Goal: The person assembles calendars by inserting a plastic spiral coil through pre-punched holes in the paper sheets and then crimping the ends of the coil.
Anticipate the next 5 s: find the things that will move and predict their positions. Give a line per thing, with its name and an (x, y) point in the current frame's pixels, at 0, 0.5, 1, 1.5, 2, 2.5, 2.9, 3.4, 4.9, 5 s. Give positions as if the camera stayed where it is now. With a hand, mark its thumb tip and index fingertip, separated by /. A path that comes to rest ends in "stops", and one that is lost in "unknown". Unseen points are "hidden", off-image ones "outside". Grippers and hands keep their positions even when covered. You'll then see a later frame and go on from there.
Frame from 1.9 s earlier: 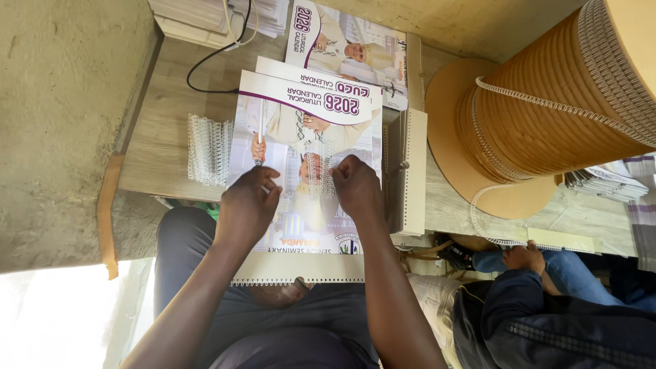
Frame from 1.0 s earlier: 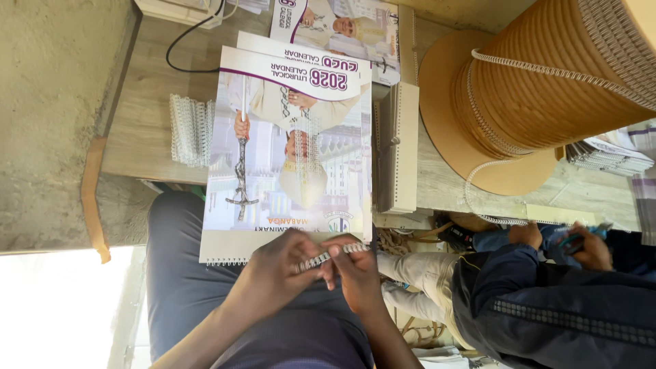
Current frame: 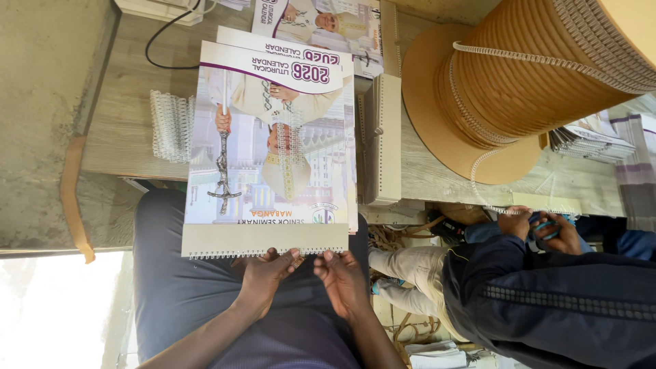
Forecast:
2026 liturgical calendar with cardboard header: (271, 146) (270, 146) (278, 152) (290, 160) (358, 188) outside outside (331, 28) (323, 23) (323, 23)
short white binding coil: (313, 251) (315, 253) (335, 249) (354, 245) (458, 258) (645, 48) outside (413, 6) hidden hidden
left hand: (296, 251)/(283, 257) (292, 246)/(291, 266) (258, 260)/(267, 274) (311, 178)/(332, 157) (296, 150)/(314, 123) (294, 140)/(306, 113) (295, 143)/(304, 116) (296, 137)/(307, 101) (292, 138)/(297, 104) (289, 131)/(287, 93)
right hand: (327, 254)/(333, 256) (318, 251)/(314, 261) (299, 251)/(299, 260) (312, 250)/(305, 268) (412, 271)/(412, 274) (552, 91)/(565, 64) outside (400, 33)/(397, 30) (403, 174)/(403, 166) (394, 188)/(395, 176)

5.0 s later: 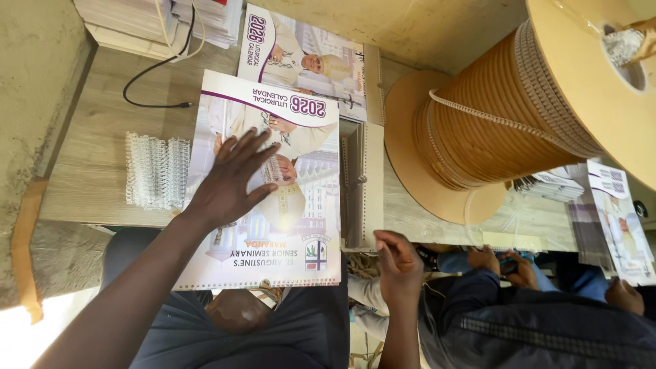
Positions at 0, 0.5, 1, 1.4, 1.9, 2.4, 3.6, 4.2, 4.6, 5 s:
left hand: (279, 189)/(278, 150) (203, 258)/(204, 244) (270, 271)/(275, 259) (319, 239)/(325, 232) (196, 259)/(169, 223) (212, 276)/(174, 237) (331, 232)/(320, 241) (338, 239)/(325, 242) stops
right hand: (380, 243)/(381, 231) (279, 300)/(273, 264) (273, 289)/(272, 255) (334, 286)/(343, 269) (328, 290)/(343, 262) (331, 284)/(338, 265) (334, 276)/(340, 265) (321, 280)/(332, 263) stops

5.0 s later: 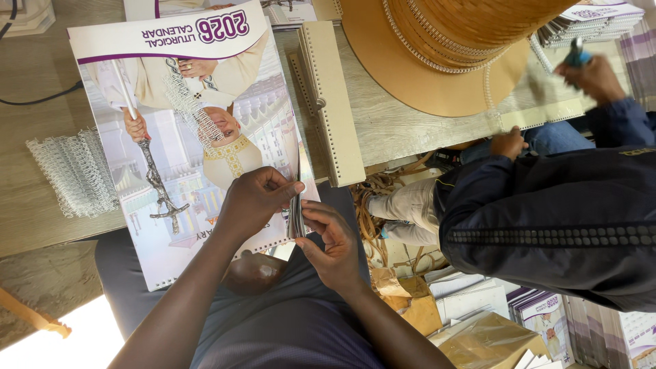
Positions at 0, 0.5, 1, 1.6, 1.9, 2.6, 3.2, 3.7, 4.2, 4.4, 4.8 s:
2026 liturgical calendar: (195, 137) (197, 139) (196, 138) (205, 139) (202, 143) (205, 142) (214, 152) (206, 159) (204, 156) stops
punched beige cardboard strip: (335, 101) (335, 101) (335, 101) (335, 101) (335, 101) (335, 101) (335, 101) (335, 101) (336, 96) (315, 85) (238, 246)
left hand: (300, 186)/(289, 195) (289, 186)/(285, 195) (273, 182)/(274, 194) (303, 320)/(309, 308) (248, 280)/(268, 265) (227, 260)/(270, 259) (188, 281)/(214, 264) (212, 281)/(241, 284) (229, 292)/(251, 280) (241, 309)/(256, 295) (212, 333)/(208, 313)
right hand: (295, 238)/(304, 212) (320, 231)/(324, 204) (322, 209)/(316, 187) (308, 212)/(296, 197) (311, 215)/(299, 201) (305, 213)/(295, 199) (314, 228)/(305, 214) (342, 161)/(361, 154) (336, 145)/(361, 139) (342, 161)/(359, 142) (309, 245)/(293, 212)

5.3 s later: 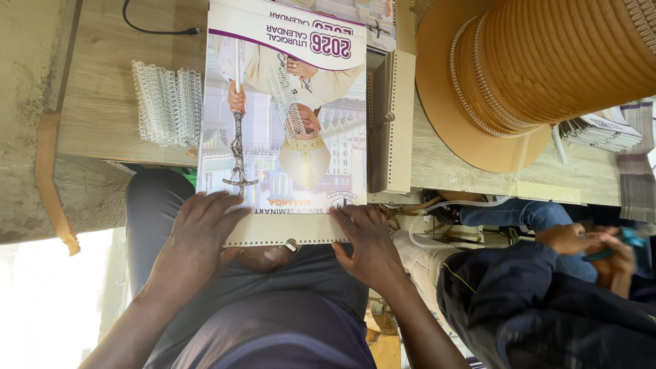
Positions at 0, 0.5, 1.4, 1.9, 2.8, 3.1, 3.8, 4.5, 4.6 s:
short white binding coil: hidden hidden (307, 103) (300, 174) (285, 190) (287, 184) (288, 194) (306, 217) (295, 248)
short white binding coil: hidden hidden (302, 97) (282, 160) (278, 188) (282, 178) (283, 185) (160, 195) (117, 241)
left hand: (244, 249)/(245, 211) (262, 235)/(253, 202) (268, 219)/(271, 202) (289, 171)/(291, 159) (268, 189)/(257, 180) (286, 186)/(280, 182) (281, 190)/(283, 192) (182, 198)/(181, 214) (153, 209)/(147, 248)
right hand: (337, 244)/(328, 209) (331, 146)/(325, 149) (318, 112)/(323, 113) (309, 173)/(304, 165) (297, 186)/(301, 185) (292, 193)/(296, 193) (282, 201)/(283, 202) (296, 226)/(286, 226) (281, 246)/(266, 245)

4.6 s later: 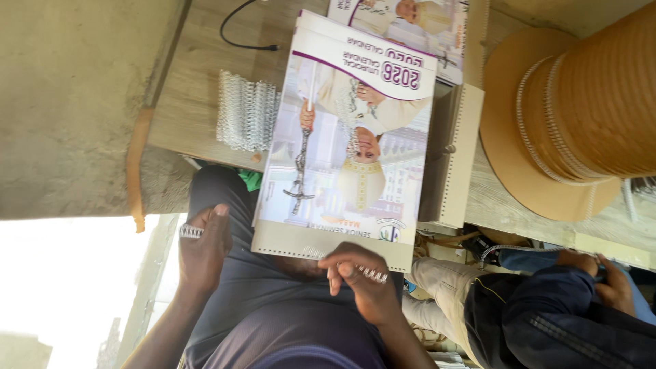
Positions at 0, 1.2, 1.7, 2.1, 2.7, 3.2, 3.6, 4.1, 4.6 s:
short white binding coil: (351, 266) (297, 259) (292, 257) (290, 255) (287, 250) stops
short white binding coil: (192, 232) (239, 250) (240, 247) (239, 246) (312, 295) (382, 271) (377, 266) (367, 258) (368, 258)
left hand: (225, 207)/(215, 242) (271, 256)/(253, 267) (270, 252)/(270, 254) (279, 243)/(269, 259) (315, 333)/(321, 262) (337, 289)/(341, 270) (356, 261)/(347, 265) (354, 256)/(344, 266) (339, 259)/(336, 276)
right hand: (339, 262)/(321, 258) (307, 277)/(301, 273) (300, 260)/(305, 268) (323, 260)/(328, 264) (300, 312)/(302, 292) (380, 268)/(372, 264) (371, 263)/(368, 257) (383, 259)/(388, 261) (406, 259)/(394, 267)

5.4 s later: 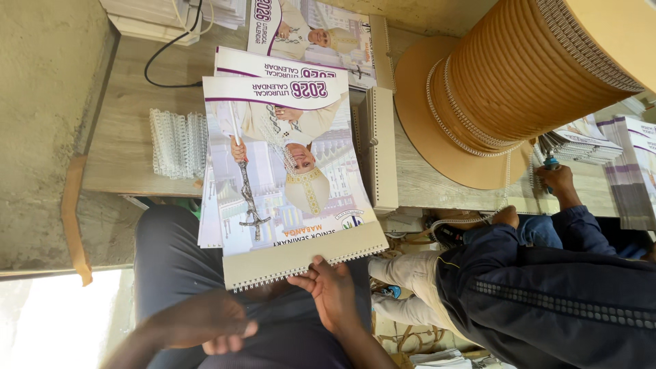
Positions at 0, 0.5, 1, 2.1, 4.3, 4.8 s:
2026 liturgical calendar: (290, 172) (324, 179) outside (317, 49) stops
stack of punched calendar sheets: (283, 66) (283, 66) (283, 66) (283, 66) (283, 66) (271, 148)
punched beige cardboard strip: (305, 255) (360, 252) (480, 59) (378, 55) stops
short white binding coil: (269, 281) (320, 288) (455, 104) hidden hidden hidden
short white binding coil: (354, 257) (414, 249) (527, 30) hidden hidden hidden
left hand: (256, 315)/(247, 332) (301, 186)/(306, 144) (305, 176)/(299, 143) (299, 177)/(297, 137) (296, 178)/(293, 139) (192, 232)/(182, 213)
right hand: (316, 257)/(317, 266) (369, 251)/(369, 248) (468, 57)/(481, 43) (418, 34)/(429, 24) unknown

